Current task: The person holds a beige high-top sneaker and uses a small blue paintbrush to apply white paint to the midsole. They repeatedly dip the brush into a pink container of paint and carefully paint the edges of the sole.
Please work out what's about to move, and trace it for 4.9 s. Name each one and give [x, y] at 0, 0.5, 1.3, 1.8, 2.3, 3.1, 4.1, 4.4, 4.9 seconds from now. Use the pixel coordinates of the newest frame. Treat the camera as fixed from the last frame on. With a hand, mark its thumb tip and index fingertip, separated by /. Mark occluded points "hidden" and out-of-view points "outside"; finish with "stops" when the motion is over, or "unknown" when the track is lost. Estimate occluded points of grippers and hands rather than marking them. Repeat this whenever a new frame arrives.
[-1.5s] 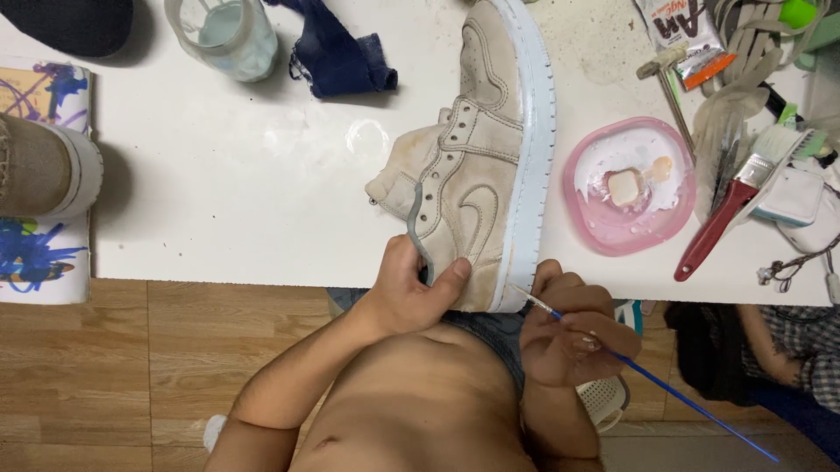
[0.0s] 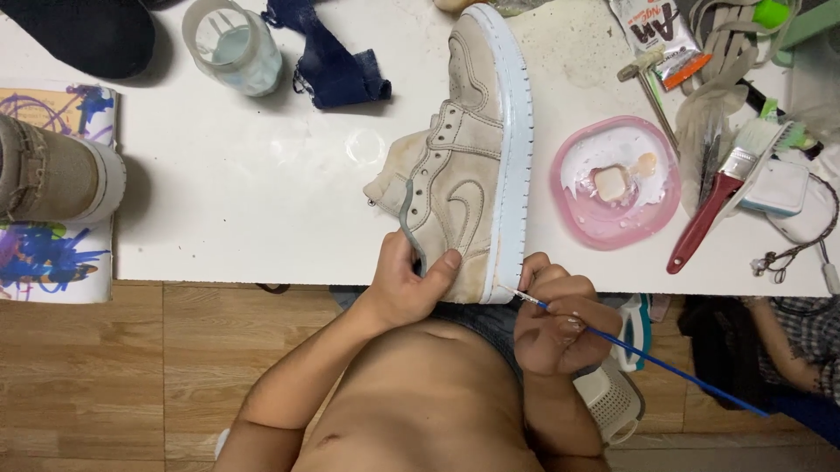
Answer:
small blue paintbrush: [630, 349] [631, 354] [625, 372] [623, 375] [619, 378] stops
right hand: [571, 323]/[543, 325] [562, 325]/[537, 333] [552, 335]/[534, 333] [555, 340]/[533, 341] [553, 338]/[533, 342] [549, 344]/[531, 340] [552, 334]/[542, 334] [553, 332]/[543, 329] [547, 332]/[540, 335]

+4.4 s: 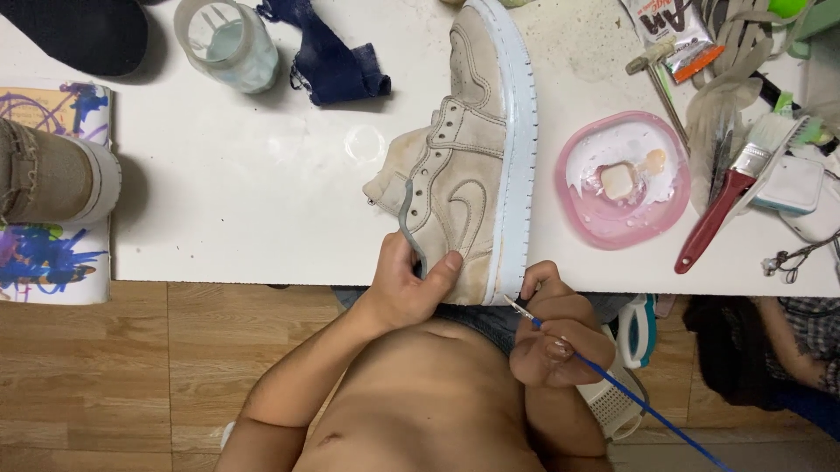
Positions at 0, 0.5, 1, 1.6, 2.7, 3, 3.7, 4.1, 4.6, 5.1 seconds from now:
small blue paintbrush: [617, 385] [616, 385] [614, 384] [610, 385] [609, 386] [610, 386] [605, 386] [600, 384] [603, 386] [608, 387]
left hand: [454, 254]/[434, 262] [455, 254]/[447, 252] [454, 254]/[445, 255] [454, 255]/[441, 259] [455, 256]/[443, 256] [455, 255]/[445, 251] [453, 255]/[452, 245] [454, 255]/[439, 260] [454, 255]/[442, 257] [455, 256]/[449, 250]
right hand: [555, 336]/[545, 331] [549, 335]/[542, 337] [552, 336]/[545, 342] [549, 341]/[539, 342] [552, 341]/[542, 336] [550, 336]/[541, 342] [547, 337]/[539, 347] [545, 327]/[539, 333] [547, 338]/[538, 335] [546, 340]/[540, 344]

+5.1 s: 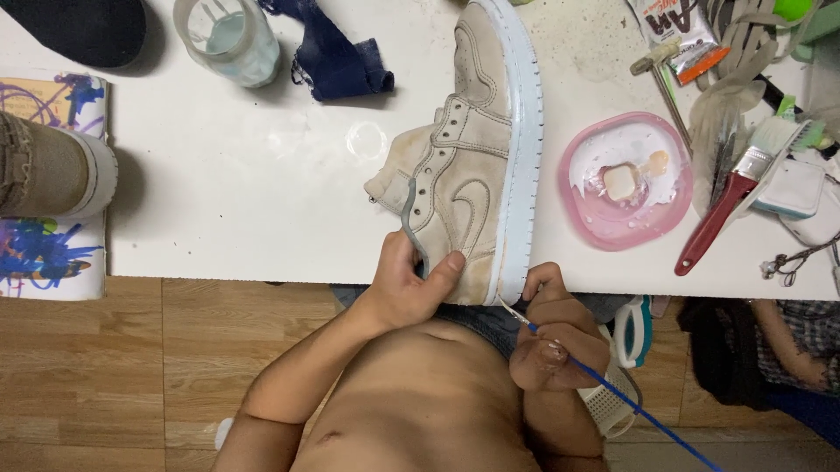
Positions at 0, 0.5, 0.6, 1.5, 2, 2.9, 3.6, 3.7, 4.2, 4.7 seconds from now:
beige high-top sneaker: [472, 160] [386, 182] [367, 193] [355, 182] [380, 164] [462, 124] [489, 124] stops
small blue paintbrush: [609, 387] [636, 367] [628, 355] [643, 339] [677, 332] [806, 323] [794, 202] [791, 202] [766, 176] [757, 176]
left hand: [456, 254]/[450, 248] [344, 228]/[356, 213] [341, 228]/[322, 214] [341, 207]/[346, 194] [353, 212]/[362, 193] [444, 194]/[411, 188] [447, 199]/[456, 180] [447, 201]/[454, 182] [452, 201]/[457, 182] [448, 196]/[443, 198]
right hand: [548, 339]/[541, 343] [608, 349]/[599, 341] [616, 338]/[604, 334] [610, 316]/[602, 316] [623, 302]/[615, 304] [764, 270]/[753, 270] [741, 164]/[712, 185] [736, 165]/[707, 182] [715, 149]/[698, 166] [709, 150]/[696, 168]

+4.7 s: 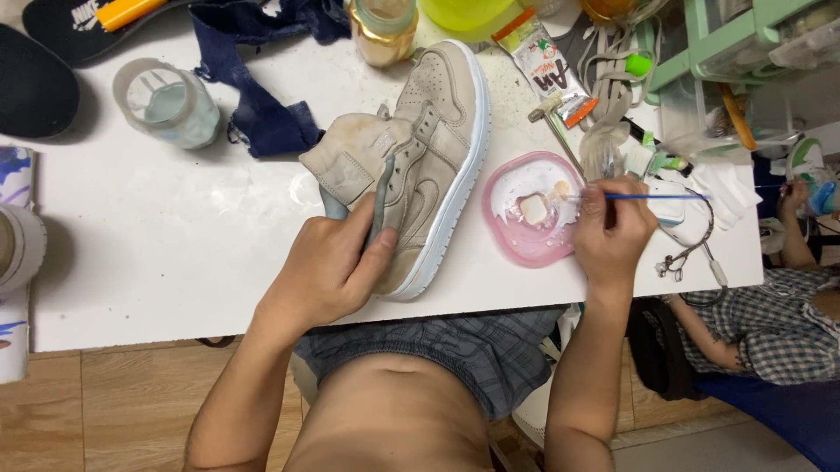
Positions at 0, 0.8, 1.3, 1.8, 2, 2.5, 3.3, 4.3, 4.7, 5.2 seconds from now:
beige high-top sneaker: [417, 168] [406, 169] stops
small blue paintbrush: [633, 197] [542, 253] [536, 250] [533, 250] [532, 251] [530, 257] stops
left hand: [390, 234]/[386, 237] [384, 223]/[367, 254] stops
right hand: [596, 180]/[591, 194] [518, 254]/[488, 264] [507, 255]/[480, 259] [502, 254]/[474, 262] [499, 256]/[472, 262] [496, 260]/[467, 267] [498, 263]/[470, 270] [506, 258]/[478, 263] [506, 257]/[477, 262] [500, 260]/[472, 267]

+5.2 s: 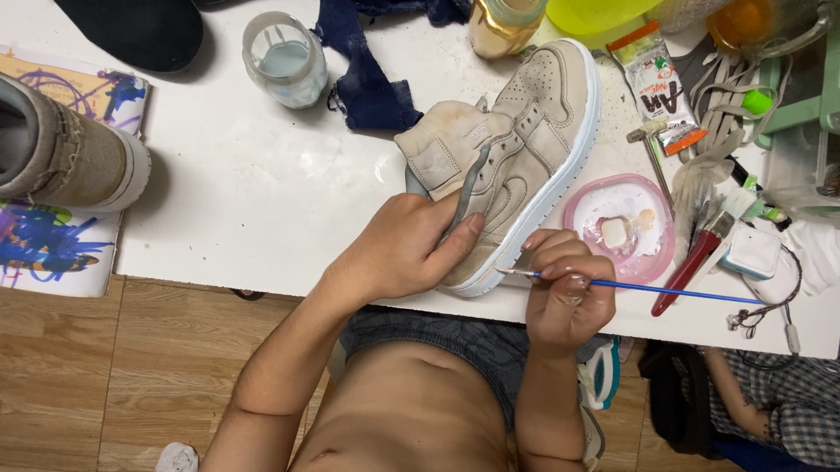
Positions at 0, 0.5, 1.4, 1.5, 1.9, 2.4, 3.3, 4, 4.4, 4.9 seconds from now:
small blue paintbrush: [627, 286] [716, 305] [753, 269] [781, 282] [642, 279] [632, 277] [633, 280] stops
right hand: [589, 279]/[552, 279] [682, 290]/[636, 278] [710, 236]/[695, 243] [745, 247]/[729, 252] [614, 278]/[569, 280] [589, 271]/[553, 271] [595, 275]/[557, 273] [601, 272]/[564, 267] [598, 276]/[558, 271] [604, 272]/[567, 266]

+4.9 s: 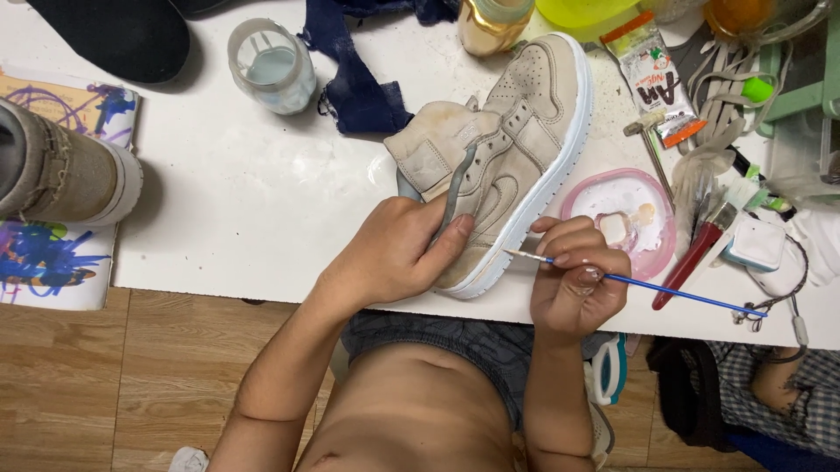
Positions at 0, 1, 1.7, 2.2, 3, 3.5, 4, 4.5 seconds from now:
small blue paintbrush: [634, 282] [630, 283] [621, 301] [610, 317] [608, 322] [610, 321] [606, 323] [601, 333]
right hand: [600, 272]/[563, 266] [596, 274]/[560, 268] [587, 291]/[553, 283] [580, 302]/[546, 291] [583, 311]/[548, 296] [585, 307]/[551, 294] [581, 310]/[547, 299] [571, 319]/[533, 306]

